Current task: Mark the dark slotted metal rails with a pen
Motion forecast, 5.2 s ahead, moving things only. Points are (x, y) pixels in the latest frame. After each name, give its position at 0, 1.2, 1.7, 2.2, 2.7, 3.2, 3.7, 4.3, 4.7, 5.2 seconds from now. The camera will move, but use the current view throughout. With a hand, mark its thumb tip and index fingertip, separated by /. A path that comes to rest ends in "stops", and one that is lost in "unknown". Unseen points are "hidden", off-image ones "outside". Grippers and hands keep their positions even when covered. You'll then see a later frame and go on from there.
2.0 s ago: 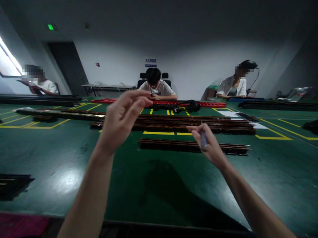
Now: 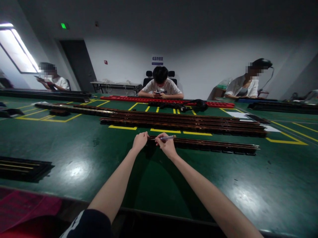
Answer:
purple-grey marker pen: (168, 138) (170, 136) (171, 135) (171, 135) (174, 134) (177, 135) (178, 136) (180, 135) stops
left hand: (146, 132)/(150, 139) (150, 133)/(151, 142) (150, 133)/(150, 143) (150, 133)/(150, 142) (150, 133)/(154, 134) (157, 142)/(160, 137) stops
right hand: (154, 136)/(157, 139) (157, 136)/(159, 139) (159, 134)/(161, 138) (160, 135)/(161, 138) (163, 134)/(164, 138) (164, 136)/(166, 139) (166, 136)/(167, 139) (169, 135)/(170, 139) stops

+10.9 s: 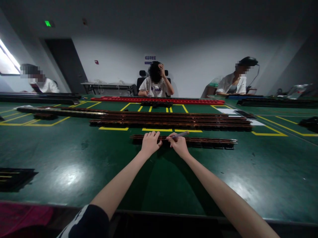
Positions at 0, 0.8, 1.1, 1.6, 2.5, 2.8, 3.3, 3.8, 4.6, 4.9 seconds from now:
short dark slotted metal rails: (182, 141) (182, 142) (182, 142) (181, 142) (181, 142) (179, 142) (176, 142) (175, 142) (174, 142) (172, 142)
right hand: (166, 136)/(168, 140) (172, 134)/(173, 139) stops

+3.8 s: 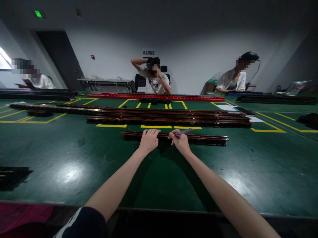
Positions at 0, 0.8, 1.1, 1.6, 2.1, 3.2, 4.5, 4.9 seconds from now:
short dark slotted metal rails: (174, 138) (173, 138) (171, 138) (171, 138) (172, 138) (171, 138) (164, 137) (164, 137)

